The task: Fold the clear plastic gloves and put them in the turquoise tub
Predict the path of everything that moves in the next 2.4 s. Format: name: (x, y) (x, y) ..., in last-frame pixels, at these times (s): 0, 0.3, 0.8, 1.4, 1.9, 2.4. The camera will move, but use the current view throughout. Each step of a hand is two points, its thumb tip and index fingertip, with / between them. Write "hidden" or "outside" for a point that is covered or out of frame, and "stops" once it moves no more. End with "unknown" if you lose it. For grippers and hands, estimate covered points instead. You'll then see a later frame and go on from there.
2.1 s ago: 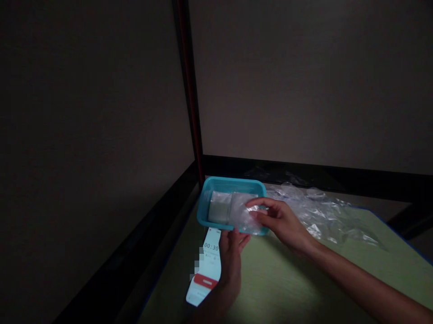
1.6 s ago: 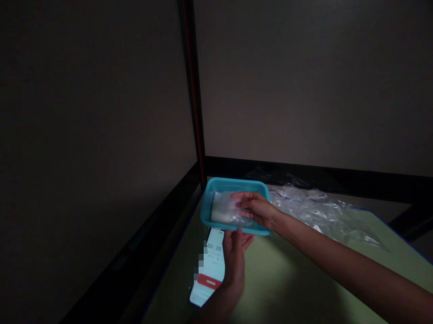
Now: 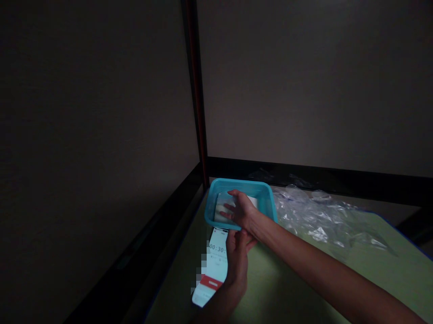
right hand: (228, 194)/(229, 192) (229, 192)/(229, 191) (234, 193)/(232, 192) (226, 202)/(222, 200) (219, 205)/(219, 204) (219, 199)/(218, 199)

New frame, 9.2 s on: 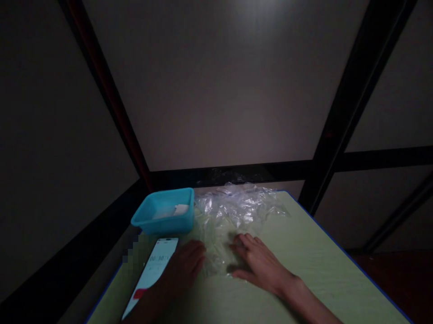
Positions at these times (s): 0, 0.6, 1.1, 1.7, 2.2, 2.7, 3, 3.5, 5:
clear plastic glove: (219, 250) (228, 251) (228, 262) (233, 265) (235, 273) (239, 278) (240, 278) (241, 286) (245, 230)
left hand: (200, 255)/(207, 251) (213, 267)/(219, 262) unknown
right hand: (234, 274)/(230, 248) (238, 253)/(237, 258) (238, 280)/(231, 260) (242, 257)/(246, 261) (245, 256)/(243, 232) (254, 259)/(245, 226) (254, 265)/(242, 236) (256, 282)/(239, 252) (252, 263)/(238, 249)

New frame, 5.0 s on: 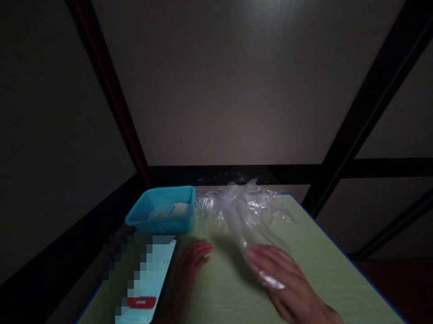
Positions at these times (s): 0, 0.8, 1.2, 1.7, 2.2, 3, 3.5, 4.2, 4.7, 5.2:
clear plastic glove: (249, 236) (237, 244) (240, 260) (239, 283) (242, 284) (237, 287) stops
left hand: (200, 249)/(202, 246) (216, 255)/(225, 256) (201, 250)/(199, 236) (213, 270)/(206, 245) outside (204, 259)/(200, 246) (195, 262)/(200, 242) (216, 281)/(224, 255) (230, 300)/(231, 262) (215, 280)/(217, 250)
right hand: (262, 280)/(249, 265) (251, 286)/(228, 267) (249, 320)/outside (258, 285)/(262, 292) (247, 276)/(242, 257) outside/(230, 281) (240, 300)/(230, 264) outside/(224, 277) (237, 304)/(232, 256) (236, 315)/(230, 258)

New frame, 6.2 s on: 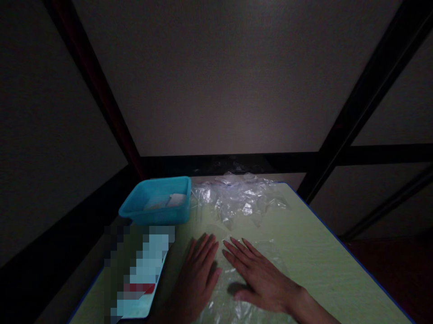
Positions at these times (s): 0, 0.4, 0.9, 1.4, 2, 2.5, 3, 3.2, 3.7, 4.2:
clear plastic glove: (231, 273) (230, 278) (232, 284) (231, 288) (229, 287) (232, 285) (232, 287) (233, 289) (233, 288) (233, 284)
left hand: (214, 266)/(221, 244) (212, 265)/(219, 252) outside/(253, 298) outside/(255, 303) outside outside unknown
right hand: (232, 304)/(222, 253) (227, 283)/(222, 247) (251, 300)/(241, 259) (256, 305)/(248, 261) outside/(247, 322) outside outside outside outside outside

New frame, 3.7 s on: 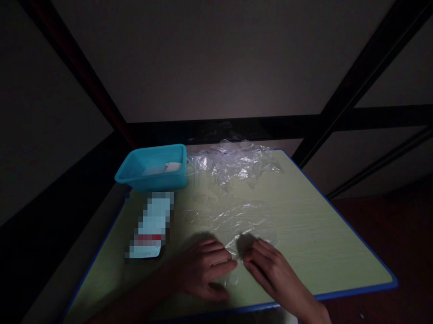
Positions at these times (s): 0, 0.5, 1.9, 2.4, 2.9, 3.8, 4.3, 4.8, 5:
left hand: (230, 295)/(238, 267) (229, 254)/(234, 255) (236, 279)/(250, 250) (234, 276)/(246, 248) (229, 261)/(241, 240) (220, 187)/(220, 181) (218, 189)/(219, 191) (213, 193)/(219, 188) (211, 193)/(217, 187)
right hand: (245, 261)/(243, 267) (246, 257)/(243, 262) (263, 262)/(245, 258) (270, 262)/(248, 251) (269, 262)/(252, 246) (261, 261)/(245, 249) (253, 245)/(239, 239) (236, 229)/(226, 220) (236, 231)/(226, 223)

